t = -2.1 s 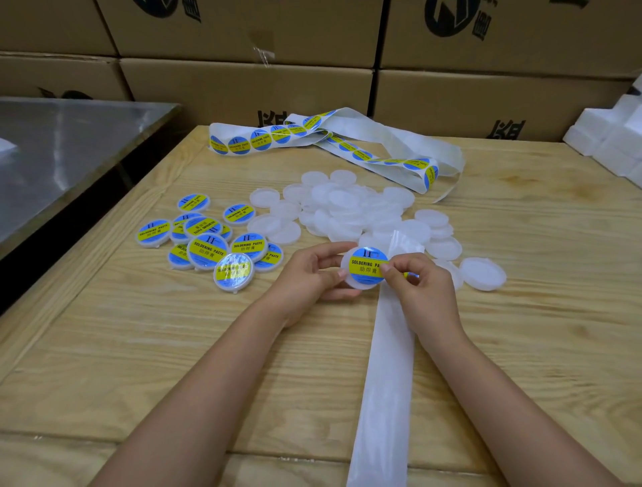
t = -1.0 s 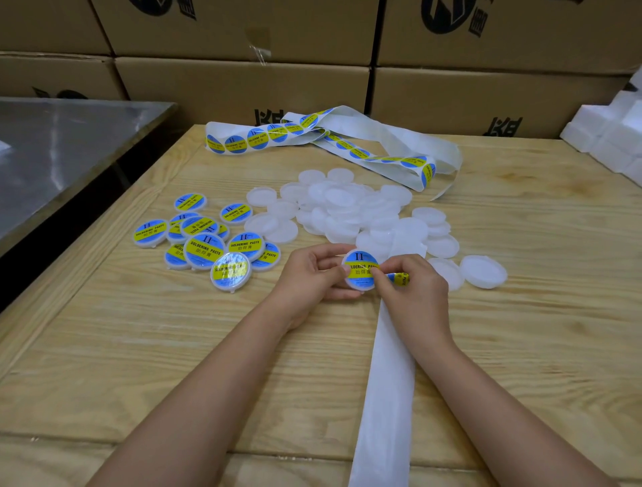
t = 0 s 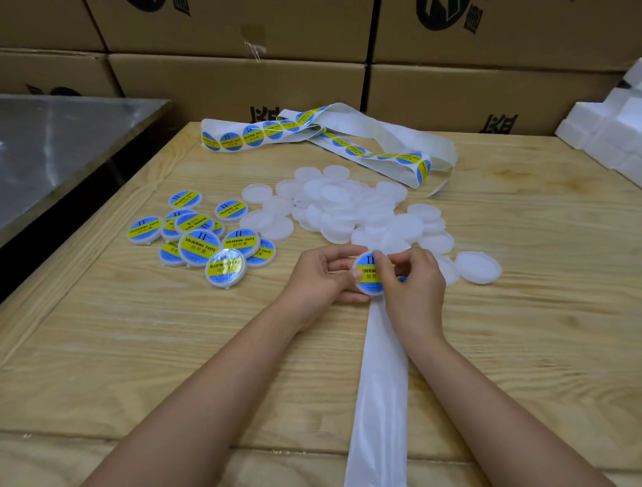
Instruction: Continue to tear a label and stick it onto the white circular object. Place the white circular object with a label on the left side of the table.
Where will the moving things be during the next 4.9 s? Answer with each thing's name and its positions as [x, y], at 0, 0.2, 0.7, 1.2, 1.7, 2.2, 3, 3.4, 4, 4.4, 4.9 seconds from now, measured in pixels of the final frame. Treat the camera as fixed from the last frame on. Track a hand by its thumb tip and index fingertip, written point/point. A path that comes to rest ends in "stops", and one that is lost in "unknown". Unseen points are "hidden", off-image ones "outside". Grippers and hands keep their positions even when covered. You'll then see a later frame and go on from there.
white round plastic lid: [371, 273] [373, 272] [361, 262] [357, 264] [250, 216] [218, 236] stops
white backing paper strip: [381, 382] [381, 382] [381, 382] [381, 382] [381, 382] [384, 371] [377, 371] [357, 376] [335, 374] [341, 373] [332, 371]
round blue-yellow label: [371, 273] [373, 272] [361, 261] [357, 263] [251, 215] [218, 236] stops
round blue-yellow label: [390, 274] [390, 274] [390, 274] [390, 274] [390, 274] [390, 274] [390, 274] [390, 274] [355, 303] [348, 251] [371, 243]
left hand: [361, 272]/[368, 253] [361, 272]/[369, 249] [346, 256]/[353, 241] [341, 253]/[350, 242] [240, 211]/[248, 194] [199, 228]/[194, 206] [370, 278]/[366, 265] [367, 289]/[370, 271] [352, 288]/[353, 287] [333, 247]/[333, 244] [351, 251]/[358, 230]
right hand: [378, 253]/[388, 265] [362, 257]/[385, 263] [361, 261]/[375, 256] [360, 265]/[372, 258] [366, 257]/[384, 234] [396, 248]/[380, 255] [404, 245]/[388, 249] [388, 254]/[378, 266] [380, 254]/[368, 272] [377, 262]/[370, 261] [389, 244]/[386, 247]

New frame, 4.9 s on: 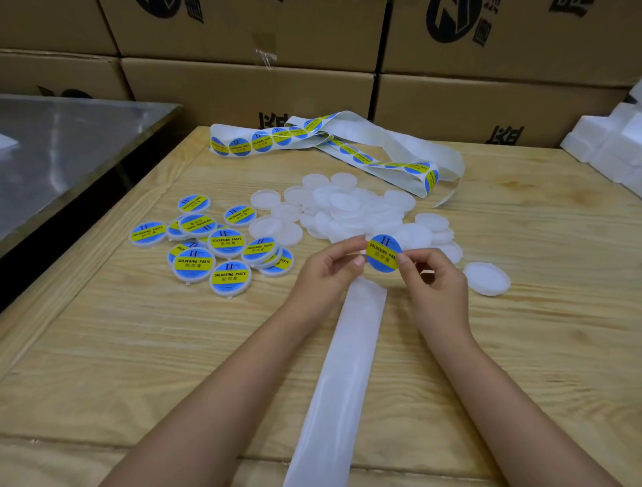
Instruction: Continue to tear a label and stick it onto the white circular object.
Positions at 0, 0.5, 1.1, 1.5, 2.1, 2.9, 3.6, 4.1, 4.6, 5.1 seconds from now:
white round plastic lid: [444, 279] [440, 277] [385, 280] [373, 262] [381, 273] [379, 275] [385, 275] [384, 269] [381, 277] hidden
white backing paper strip: [341, 382] [321, 390] hidden hidden hidden hidden hidden hidden hidden hidden
round blue-yellow label: [383, 253] [390, 236] [400, 213] [395, 256] [381, 271] [379, 273] [385, 274] [385, 268] [382, 277] hidden
left hand: [361, 260]/[368, 239] [378, 288]/[383, 288] [375, 276]/[379, 272] [360, 258]/[362, 258] [366, 264]/[368, 265] [367, 266]/[369, 268] [374, 268]/[375, 270] [377, 272]/[368, 266] [362, 262]/[371, 263] [250, 217]/[250, 209]
right hand: [399, 254]/[397, 258] [432, 283]/[438, 236] [393, 260]/[406, 228] [409, 249]/[407, 260] [393, 260]/[396, 273] [388, 267]/[393, 275] [400, 251]/[406, 243] [369, 267]/[384, 244] [394, 259]/[394, 261] [449, 233]/[446, 225]

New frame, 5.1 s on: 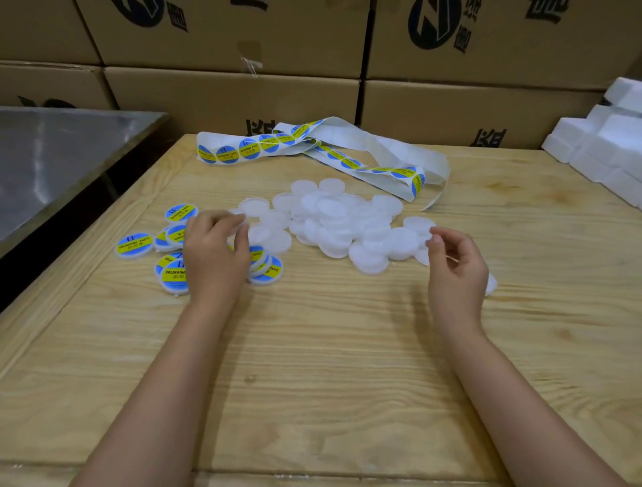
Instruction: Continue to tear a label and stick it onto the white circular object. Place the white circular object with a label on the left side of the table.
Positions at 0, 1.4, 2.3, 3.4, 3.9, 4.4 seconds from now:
long strip of blue-yellow labels: [327, 148] [360, 154] [370, 165] stops
round blue-yellow label: hidden hidden [414, 302] [420, 300] [407, 243] [383, 251]
left hand: [238, 227]/[239, 219] [355, 267]/[365, 254] [398, 288]/[420, 267] [401, 278]/[414, 277] [403, 279]/[391, 270] [364, 252]/[366, 255]
right hand: [436, 238]/[432, 230] [515, 245]/[492, 238] [426, 297]/[424, 280] [427, 289]/[430, 286] [412, 241]/[406, 224] [388, 245]/[388, 215]

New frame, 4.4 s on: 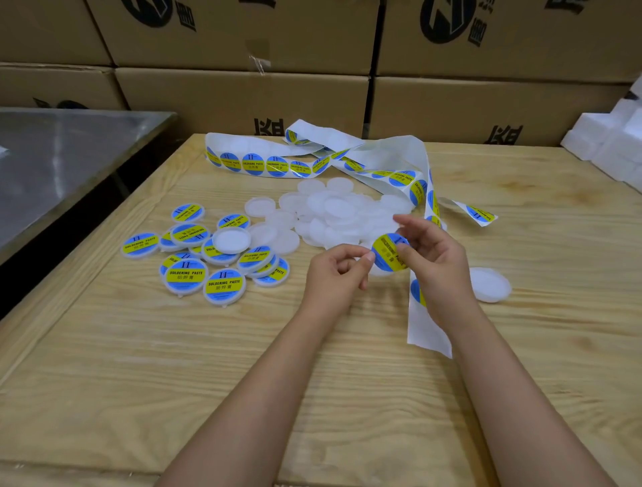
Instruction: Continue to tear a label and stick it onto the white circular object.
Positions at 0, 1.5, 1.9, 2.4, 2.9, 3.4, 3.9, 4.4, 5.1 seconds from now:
round blue-yellow label: [390, 252] [411, 202] [396, 201] [378, 243] [375, 254] [377, 255] [374, 255] [376, 255] [375, 246]
left hand: [370, 253]/[372, 256] [391, 265]/[364, 234] [352, 249]/[364, 243] [354, 249]/[368, 249] [359, 255]/[370, 253] [364, 250]/[373, 253] [361, 252]/[370, 256] [364, 255]/[373, 257] [358, 246]/[369, 249]
right hand: [395, 246]/[395, 215] [397, 238]/[412, 220] [385, 246]/[398, 220] [392, 236]/[387, 243] [389, 241]/[388, 257] [387, 243]/[388, 258] [384, 246]/[393, 256] [391, 245]/[403, 223] [361, 250]/[385, 238]

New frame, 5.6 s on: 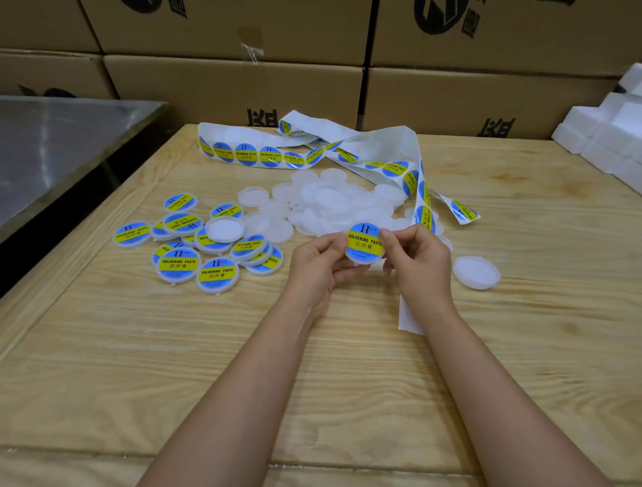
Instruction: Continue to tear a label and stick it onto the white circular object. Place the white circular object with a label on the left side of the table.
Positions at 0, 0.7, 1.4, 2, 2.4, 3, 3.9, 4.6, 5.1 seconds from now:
white round plastic lid: [364, 243] [225, 240] [212, 257] stops
white round plastic lid: hidden hidden hidden hidden hidden hidden [353, 243] [370, 243] [366, 240]
round blue-yellow label: [364, 243] [227, 240] [212, 256] stops
round blue-yellow label: hidden [420, 286] [420, 286] [409, 302] [406, 299] [376, 240] [387, 224] [385, 199] [387, 205]
left hand: [345, 236]/[358, 239] [203, 232]/[209, 224] [410, 290]/[410, 287] [412, 291]/[406, 281] [408, 294]/[409, 279] [359, 250]/[358, 241] [370, 260]/[369, 242] [380, 257]/[354, 218] [345, 237]/[352, 230]
right hand: [384, 229]/[389, 242] [449, 227]/[435, 228] [440, 235]/[426, 247] [417, 238]/[407, 249] [420, 226]/[406, 251] [410, 238]/[403, 246] [402, 227]/[400, 230] [379, 237]/[392, 210] [397, 217]/[401, 211]

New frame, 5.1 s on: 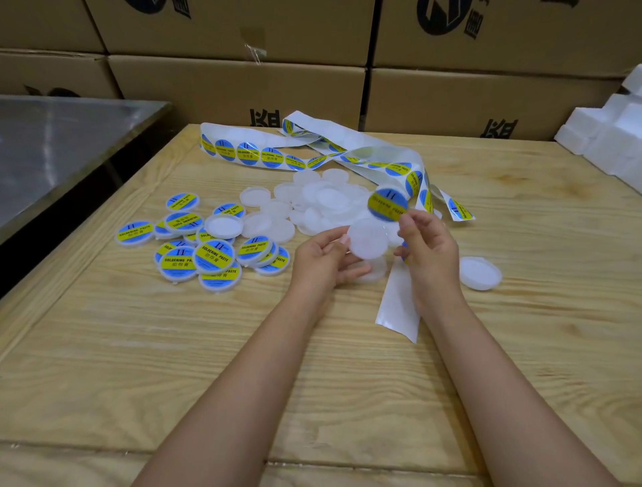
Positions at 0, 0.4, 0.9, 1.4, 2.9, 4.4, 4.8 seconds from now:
white round plastic lid: [367, 240] [370, 243] [369, 244] [368, 247] [364, 237] [245, 246] [245, 246]
round blue-yellow label: [388, 205] [371, 239] [369, 243] [368, 246] [364, 236] [245, 245] [245, 245]
left hand: [346, 236]/[354, 229] [353, 237]/[359, 230] [353, 238]/[360, 232] [353, 246]/[356, 238] [344, 232]/[350, 223] [317, 234]/[327, 221] [397, 283]/[400, 276]
right hand: [399, 217]/[402, 211] [385, 227]/[382, 238] [384, 231]/[382, 243] [383, 238]/[386, 248] [359, 242]/[380, 225] [422, 235]/[414, 246] [415, 230]/[399, 253]

